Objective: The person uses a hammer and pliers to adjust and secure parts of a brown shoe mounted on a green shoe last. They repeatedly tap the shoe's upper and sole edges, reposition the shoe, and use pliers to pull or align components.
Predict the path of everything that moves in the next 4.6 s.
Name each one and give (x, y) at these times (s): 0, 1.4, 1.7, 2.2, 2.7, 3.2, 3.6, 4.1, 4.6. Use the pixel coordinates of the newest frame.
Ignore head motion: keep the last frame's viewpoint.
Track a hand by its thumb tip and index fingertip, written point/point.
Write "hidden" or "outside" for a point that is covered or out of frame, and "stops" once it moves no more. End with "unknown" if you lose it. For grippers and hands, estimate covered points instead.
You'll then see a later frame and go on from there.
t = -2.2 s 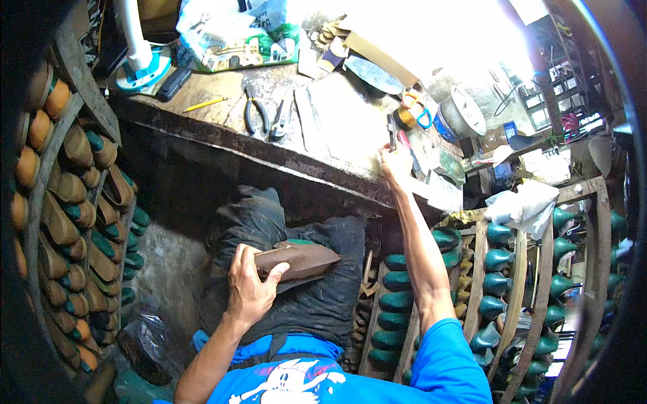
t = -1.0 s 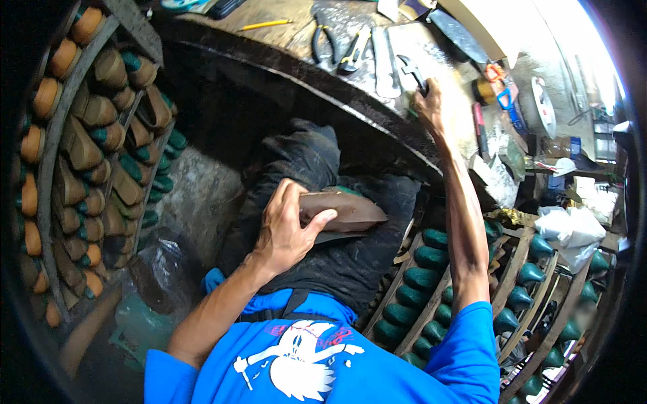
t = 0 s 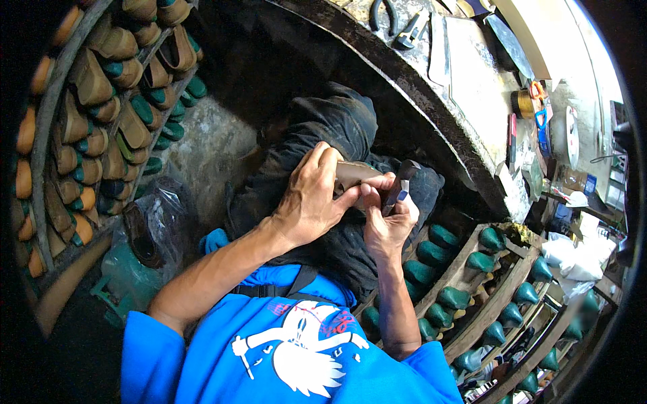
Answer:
brown shoe on green last: (352, 177) (369, 189) (371, 189) (362, 190) (361, 185) (359, 184) (360, 184) (364, 175) (358, 178)
metal lasting pliers: (398, 188) (357, 186) (359, 194) (346, 224) (308, 255) stops
wooden-handled cobbler's hammer: (420, 224) (420, 224) (420, 224) (420, 224) (422, 219) (434, 218) (466, 220) (420, 217) (435, 221)
left hand: (356, 190)/(337, 165) (347, 179)/(328, 157) (342, 183)/(329, 158) (342, 187)/(333, 161) (317, 208)/(325, 170) (332, 212)/(334, 167) (335, 214)/(338, 171) (337, 209)/(337, 168) (334, 209)/(336, 167)
right hand: (363, 186)/(365, 185) (340, 228)/(373, 196) (341, 231)/(374, 198) (344, 262)/(357, 229) (421, 218)/(424, 221) (419, 221)/(415, 230) (462, 236)/(453, 229) (412, 225)/(416, 220) (417, 236)/(423, 224)

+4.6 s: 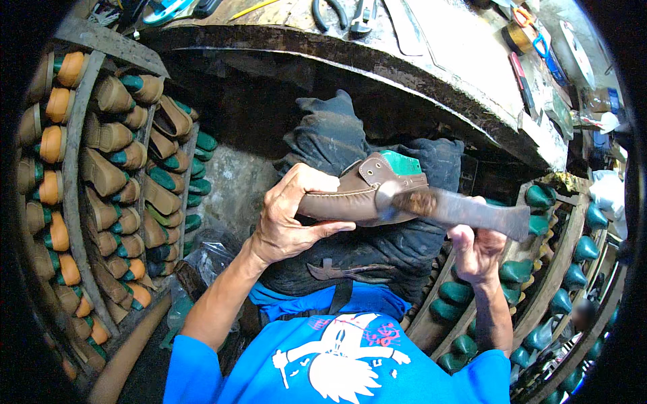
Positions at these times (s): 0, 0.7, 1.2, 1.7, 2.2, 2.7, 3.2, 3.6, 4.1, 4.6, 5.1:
brown shoe on green last: (362, 190) (360, 195) (360, 196) (367, 196) (357, 186) (369, 201) (356, 204) (364, 193) (390, 176) (375, 184) (421, 175)
wooden-handled cobbler's hammer: (455, 212) (425, 214) (413, 183) (364, 160) (392, 194) (457, 237) (408, 171) (439, 208) (489, 230) (495, 198) (466, 184)
left hand: (348, 227)/(334, 187) (348, 230)/(336, 193) (355, 226)/(342, 189) (363, 225)/(341, 179) (354, 224)/(328, 187) (353, 248)/(337, 209) (347, 226)/(323, 185) (361, 226)/(330, 183) (425, 217)/(434, 171) (396, 204)/(416, 173) (435, 193)/(417, 137)
right hand: (441, 233)/(445, 216) (437, 233)/(452, 216) (425, 206)/(438, 205) (373, 183)/(413, 163) (401, 211)/(418, 200) (435, 248)/(454, 241) (413, 203)/(445, 204) (430, 229)/(439, 240) (485, 241)/(462, 251) (492, 207)/(496, 213) (464, 190)/(459, 198)

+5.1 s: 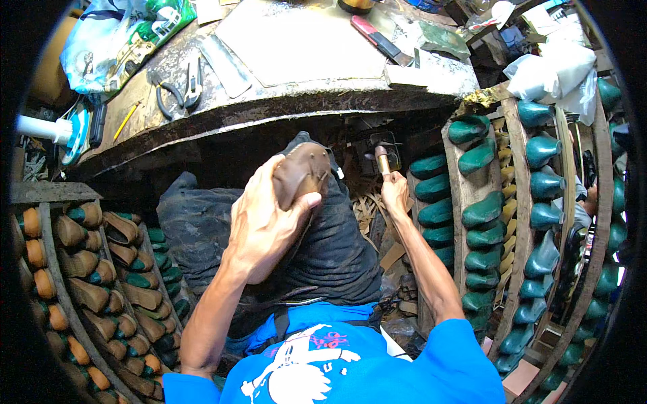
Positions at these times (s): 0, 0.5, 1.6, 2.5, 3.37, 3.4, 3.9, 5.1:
brown shoe on green last: (296, 192) (273, 218) (282, 212) (281, 209) (287, 209) (287, 209) (280, 211) (271, 223)
metal lasting pliers: (288, 303) (288, 303) (359, 232) (338, 204) (340, 200) (340, 200) (325, 201) (323, 299)
wooden-handled cobbler's hammer: (383, 162) (395, 161) (387, 180) stops
left hand: (315, 200)/(279, 160) (273, 207)/(250, 173) (295, 210)/(261, 199) (297, 217)/(266, 205) (304, 219)/(266, 197) (303, 219)/(264, 196) (297, 224)/(265, 191) (282, 226)/(239, 201)
right hand: (386, 168)/(386, 177) (394, 178)/(396, 160) (363, 245)/(372, 255) (352, 215)/(382, 199) (344, 215)/(365, 209) (344, 215)/(364, 210) (336, 218)/(362, 216) (354, 230)/(357, 235)

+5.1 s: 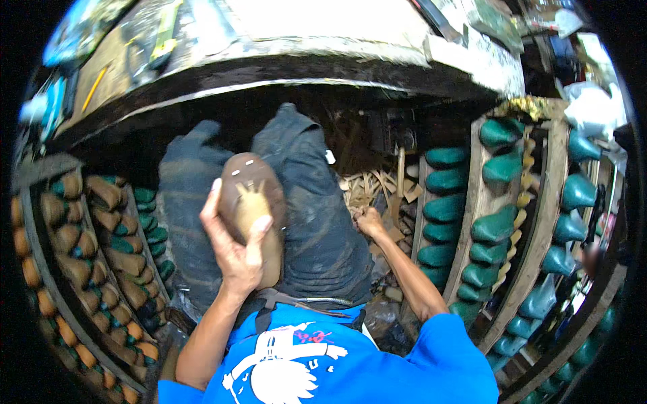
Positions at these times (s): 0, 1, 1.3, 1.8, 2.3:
brown shoe on green last: (253, 214) (254, 205) (270, 201) (274, 215) (270, 209)
long dark sharpening block: hidden hidden (395, 278) (451, 243) (558, 298)
left hand: (266, 218)/(216, 184) (277, 231)/(215, 190) (281, 215)/(233, 172) (281, 207)/(242, 168) (271, 195)/(234, 161)
right hand: (352, 210)/(355, 215) (370, 250)/(387, 242) (384, 260)/(402, 247) (429, 314)/(471, 284) (547, 314)/(555, 294)

